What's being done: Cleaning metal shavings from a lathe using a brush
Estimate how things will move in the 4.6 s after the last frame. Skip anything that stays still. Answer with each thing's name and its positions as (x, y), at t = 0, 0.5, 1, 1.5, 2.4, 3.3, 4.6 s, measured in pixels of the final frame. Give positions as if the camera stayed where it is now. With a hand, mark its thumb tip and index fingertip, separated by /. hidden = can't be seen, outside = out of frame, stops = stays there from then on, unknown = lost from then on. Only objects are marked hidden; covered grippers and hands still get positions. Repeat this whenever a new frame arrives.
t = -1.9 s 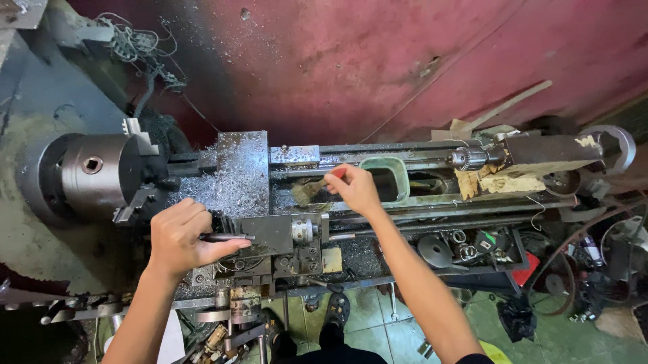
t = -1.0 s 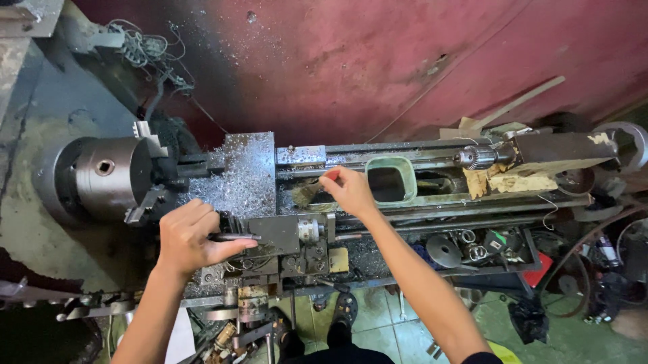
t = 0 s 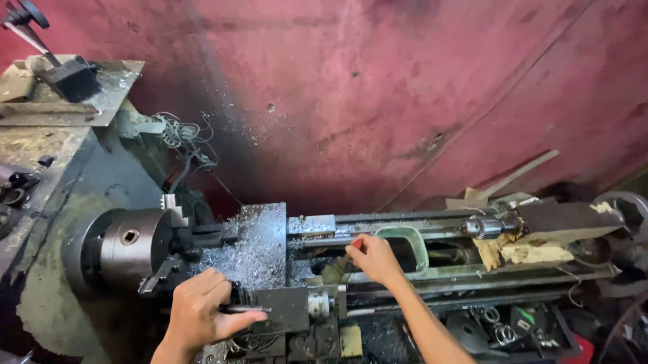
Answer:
red-handled paint brush: (344, 260) (346, 255) (363, 251) (362, 267) (360, 264) (363, 275) (348, 261)
right hand: (348, 247)/(351, 253) (351, 244)/(354, 253) (365, 243)/(369, 248) (366, 258)/(369, 261) (362, 262)/(364, 263) (371, 268)/(371, 270) (355, 253)/(356, 258)

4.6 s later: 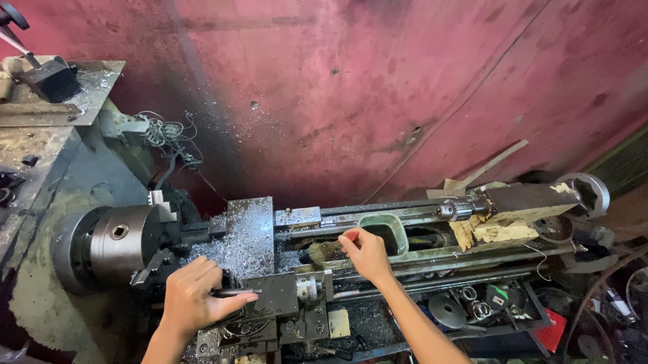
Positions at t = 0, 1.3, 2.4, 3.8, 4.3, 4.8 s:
red-handled paint brush: (335, 246) (349, 244) (472, 255) (412, 269) (398, 275) (388, 275)
right hand: (341, 238)/(342, 242) (348, 244)/(352, 247) (476, 263)/(473, 255) (411, 278)/(409, 265) (401, 285)/(395, 276) (389, 282)/(387, 274)

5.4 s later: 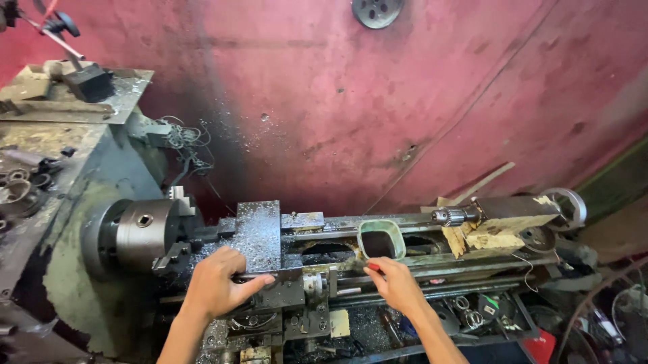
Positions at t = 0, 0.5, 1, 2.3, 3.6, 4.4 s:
red-handled paint brush: (364, 265) (352, 265) (349, 262) (348, 246) (308, 247) (310, 237)
right hand: (367, 271)/(366, 262) (350, 270)/(349, 262) (348, 262)/(352, 266) (348, 241)/(355, 249) (308, 238)/(311, 243) (313, 228)/(316, 234)

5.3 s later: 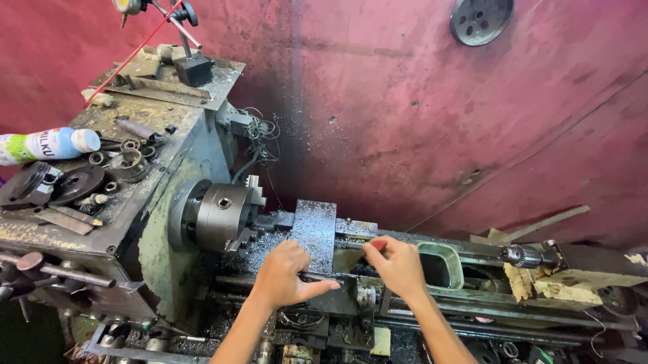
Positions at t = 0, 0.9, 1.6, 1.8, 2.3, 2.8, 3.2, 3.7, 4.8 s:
red-handled paint brush: (361, 253) (372, 252) (377, 262) (384, 255) (384, 256) (383, 255) (376, 258) (366, 259) (355, 259)
right hand: (366, 245)/(366, 251) (380, 246)/(379, 248) (385, 257)/(384, 261) (393, 250)/(392, 251) (393, 248)/(395, 252) (388, 248)/(393, 254) (379, 252)/(384, 261) (370, 256)/(373, 256) (364, 255)/(363, 255)

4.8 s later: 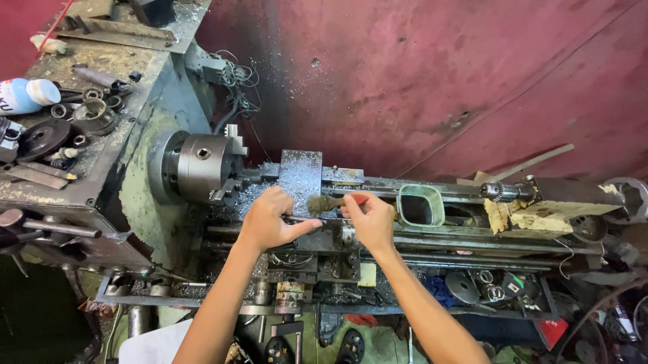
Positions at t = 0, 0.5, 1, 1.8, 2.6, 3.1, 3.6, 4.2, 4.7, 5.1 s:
red-handled paint brush: (337, 202) (327, 197) (325, 202) (361, 197) (341, 218) (326, 229) (343, 223) (347, 226) (347, 209) (355, 199)
right hand: (346, 198)/(345, 199) (339, 193)/(337, 194) (327, 191)/(329, 197) (371, 190)/(372, 191) (352, 206)/(351, 206) (334, 216)/(334, 218) (355, 211)/(353, 211) (355, 217)/(353, 214) (356, 200)/(352, 197) (362, 193)/(360, 191)

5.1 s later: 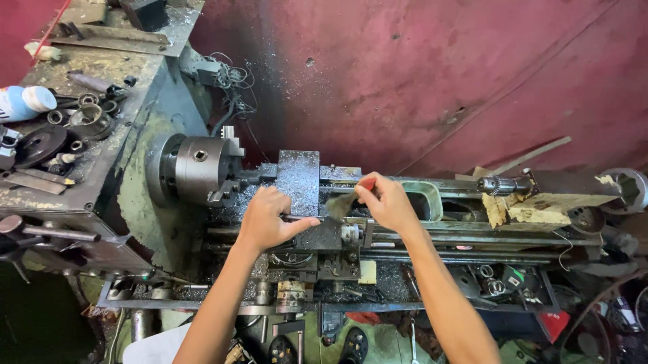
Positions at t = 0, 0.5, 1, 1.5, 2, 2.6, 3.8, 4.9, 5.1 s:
red-handled paint brush: (351, 197) (347, 206) (344, 213) (351, 238) (288, 278) (288, 286) (289, 287) (288, 288) (290, 282)
right hand: (358, 191)/(356, 189) (357, 194)/(356, 193) (355, 205)/(353, 203) (367, 245)/(361, 239) (297, 296)/(291, 289) (296, 303)/(291, 297) (297, 306)/(292, 297) (296, 309)/(290, 298) (301, 300)/(291, 293)

